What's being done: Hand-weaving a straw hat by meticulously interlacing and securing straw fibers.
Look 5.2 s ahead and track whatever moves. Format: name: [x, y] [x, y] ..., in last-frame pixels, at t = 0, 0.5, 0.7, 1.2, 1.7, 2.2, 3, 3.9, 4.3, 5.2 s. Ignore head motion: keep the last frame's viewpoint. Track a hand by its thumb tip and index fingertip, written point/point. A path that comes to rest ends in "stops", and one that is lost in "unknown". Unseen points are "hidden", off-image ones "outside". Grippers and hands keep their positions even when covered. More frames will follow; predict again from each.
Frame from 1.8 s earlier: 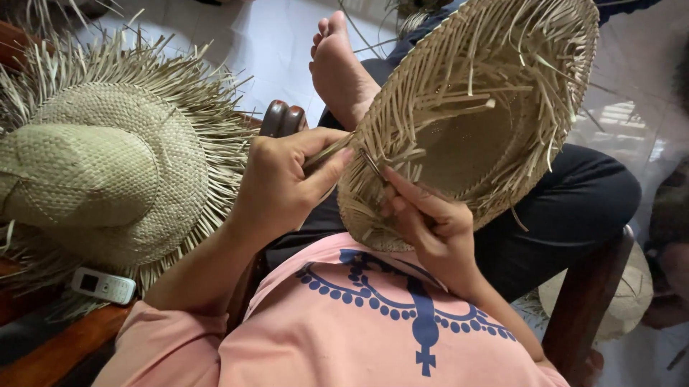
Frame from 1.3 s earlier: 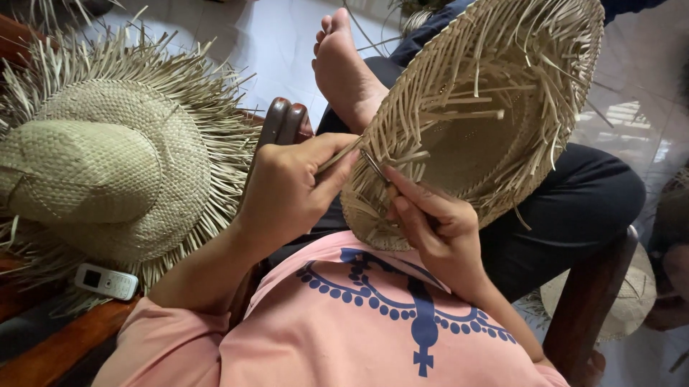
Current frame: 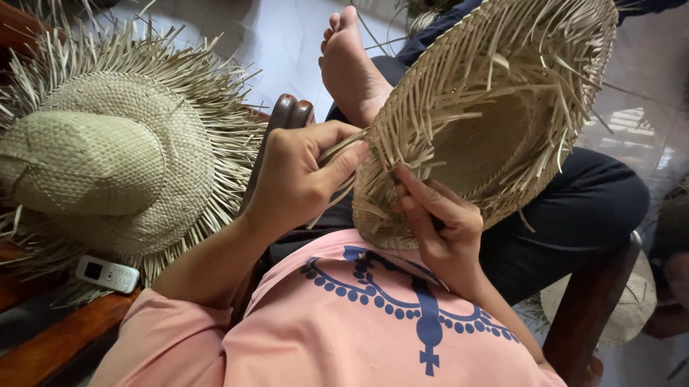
straw hat with tucked brim edge: [484, 116] [485, 116] [479, 115] [472, 116] [473, 117] [468, 117] [467, 124] [461, 122] stops
metal weaving needle with wooden handle: [396, 178] [396, 174] [393, 172] [390, 174] [389, 171] [392, 167] [387, 170] [383, 169] stops
left hand: [365, 141]/[380, 146] [365, 141]/[379, 147] [363, 142]/[377, 148] [357, 144]/[371, 152] [358, 136]/[373, 152] [357, 145]/[367, 153] [338, 120]/[330, 117] [336, 134]/[348, 131] [329, 170]/[343, 166] [338, 134]/[341, 125]
right hand: [407, 196]/[404, 166] [403, 193]/[400, 168] [403, 192]/[399, 171] [399, 192]/[399, 181] [399, 184]/[399, 173] [394, 178]/[404, 168] [384, 176]/[400, 172] [379, 178]/[386, 171] [378, 180]/[393, 185] [380, 175]/[385, 172]

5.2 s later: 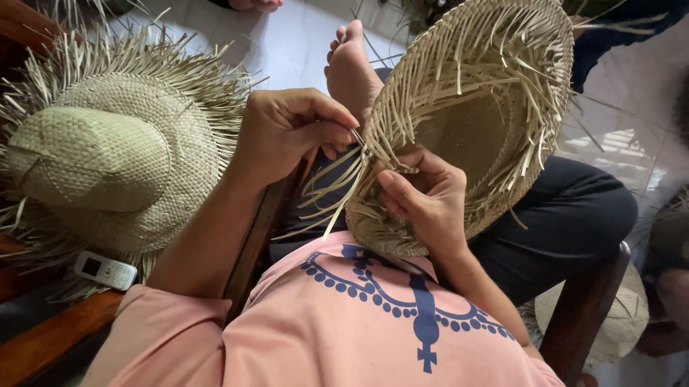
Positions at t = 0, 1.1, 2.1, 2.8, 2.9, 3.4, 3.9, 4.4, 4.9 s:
metal weaving needle with wooden handle: [382, 166] [376, 167] [380, 187] [403, 200] [413, 203] [408, 201] [430, 187] [417, 170] [389, 182]
left hand: [346, 131]/[349, 123] [331, 114]/[327, 118] [353, 135]/[362, 137] [357, 159]/[366, 143] [358, 155]/[364, 140] [353, 160]/[367, 145] [344, 158]/[362, 140] [351, 160]/[361, 156] [351, 159]/[367, 157]
right hand: [383, 172]/[387, 170] [377, 176]/[398, 174] [399, 211]/[390, 190] [394, 212]/[403, 192] [393, 202]/[402, 188] [376, 188]/[390, 186] [400, 178]/[403, 165] [381, 159]/[390, 166] [388, 198]/[392, 173]

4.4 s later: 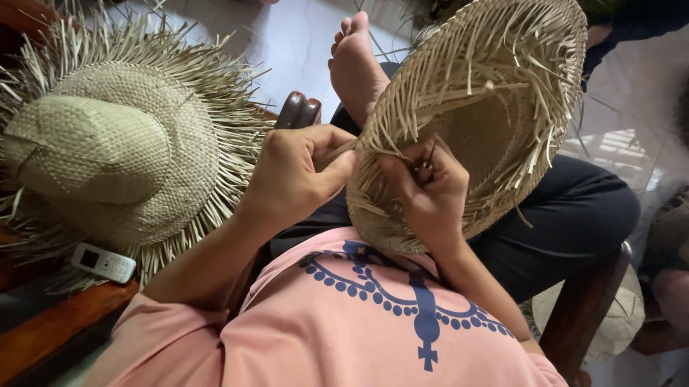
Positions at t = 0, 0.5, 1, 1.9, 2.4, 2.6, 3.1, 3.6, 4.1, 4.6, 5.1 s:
metal weaving needle with wooden handle: [425, 168] [396, 179] [397, 180] [390, 172] [387, 165] stops
left hand: [358, 156]/[368, 152] [359, 156]/[375, 153] [358, 157]/[375, 152] [357, 151]/[371, 146] [356, 150]/[369, 147] [360, 151]/[370, 147] [365, 146]/[373, 154] [366, 144]/[376, 150] [363, 143]/[374, 148] [367, 146]/[371, 156] [366, 151]/[372, 158]
right hand: [388, 155]/[397, 163] [394, 195]/[399, 170] [400, 191]/[403, 165] [392, 187]/[391, 170] [396, 180]/[389, 166] [384, 181]/[383, 167] [383, 185]/[390, 163] [392, 183]/[393, 166] [389, 178]/[387, 161] stops

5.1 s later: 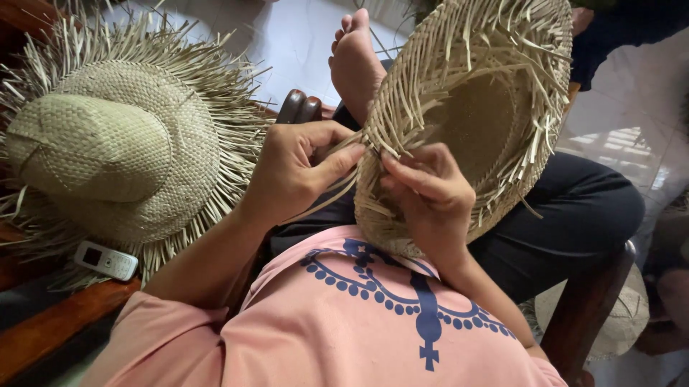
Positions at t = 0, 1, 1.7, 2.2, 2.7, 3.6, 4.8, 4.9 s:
left hand: [363, 148]/[370, 155] [344, 139]/[369, 157] [333, 171]/[352, 176] [345, 135]/[349, 133] [347, 134]/[350, 119] [336, 120]/[325, 126] [372, 122]/[375, 121] [369, 118]/[374, 120]

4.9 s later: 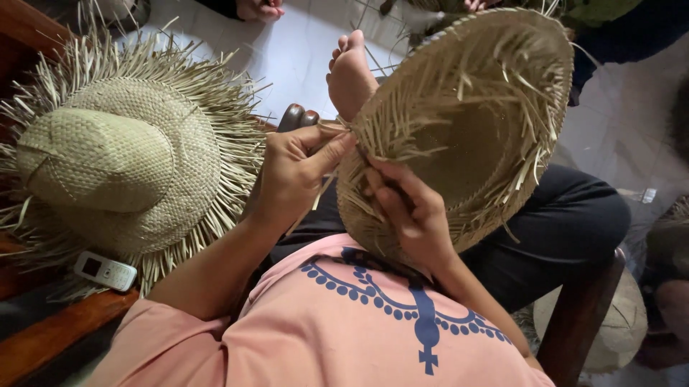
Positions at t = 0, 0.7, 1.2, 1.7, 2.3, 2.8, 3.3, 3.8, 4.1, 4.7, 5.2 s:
metal weaving needle with wooden handle: [371, 164] [393, 209] [415, 207] [408, 173] [392, 176] [392, 181] stops
left hand: [363, 129]/[368, 131] [357, 121]/[365, 116] [358, 144]/[364, 128] [354, 146]/[363, 139] [348, 156]/[362, 150] [357, 158]/[371, 152] [366, 156]/[376, 154] [362, 157]/[370, 158] [360, 154]/[371, 154] stops
right hand: [382, 188]/[377, 163] [407, 232]/[392, 208] [401, 210]/[408, 173] [370, 169]/[387, 178] [400, 201]/[391, 201] [405, 199]/[394, 180] [408, 197]/[396, 188] [410, 197]/[399, 179] [411, 192]/[403, 170] [408, 195]/[400, 178] [412, 195]/[404, 174]

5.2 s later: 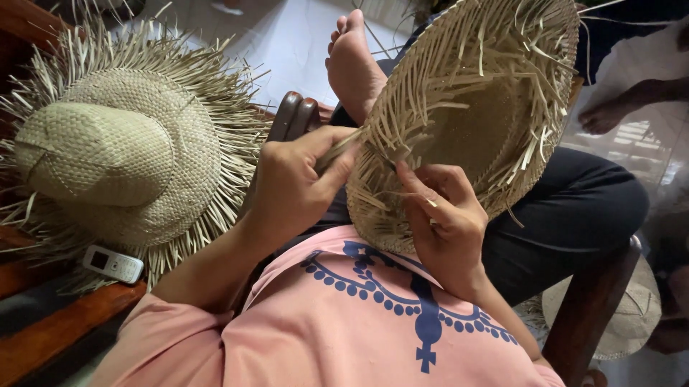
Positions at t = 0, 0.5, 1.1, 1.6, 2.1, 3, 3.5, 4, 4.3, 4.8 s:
metal weaving needle with wooden handle: [395, 171] [396, 170] [389, 167] [388, 163] [383, 160] [388, 154] [378, 160] [377, 158] [378, 158] [394, 172]
left hand: [356, 145]/[367, 143] [361, 142]/[370, 143] [359, 139]/[368, 140] [357, 140]/[366, 141] [360, 134]/[367, 141] [339, 135]/[346, 157] [345, 143]/[354, 160] [339, 136]/[340, 133] [342, 136]/[344, 130] [347, 127]/[360, 136]
right hand: [412, 186]/[402, 165] [414, 182]/[403, 160] [391, 180]/[395, 154] [396, 180]/[391, 160] [380, 179]/[391, 149] [389, 170]/[399, 157] [382, 175]/[387, 161] stops

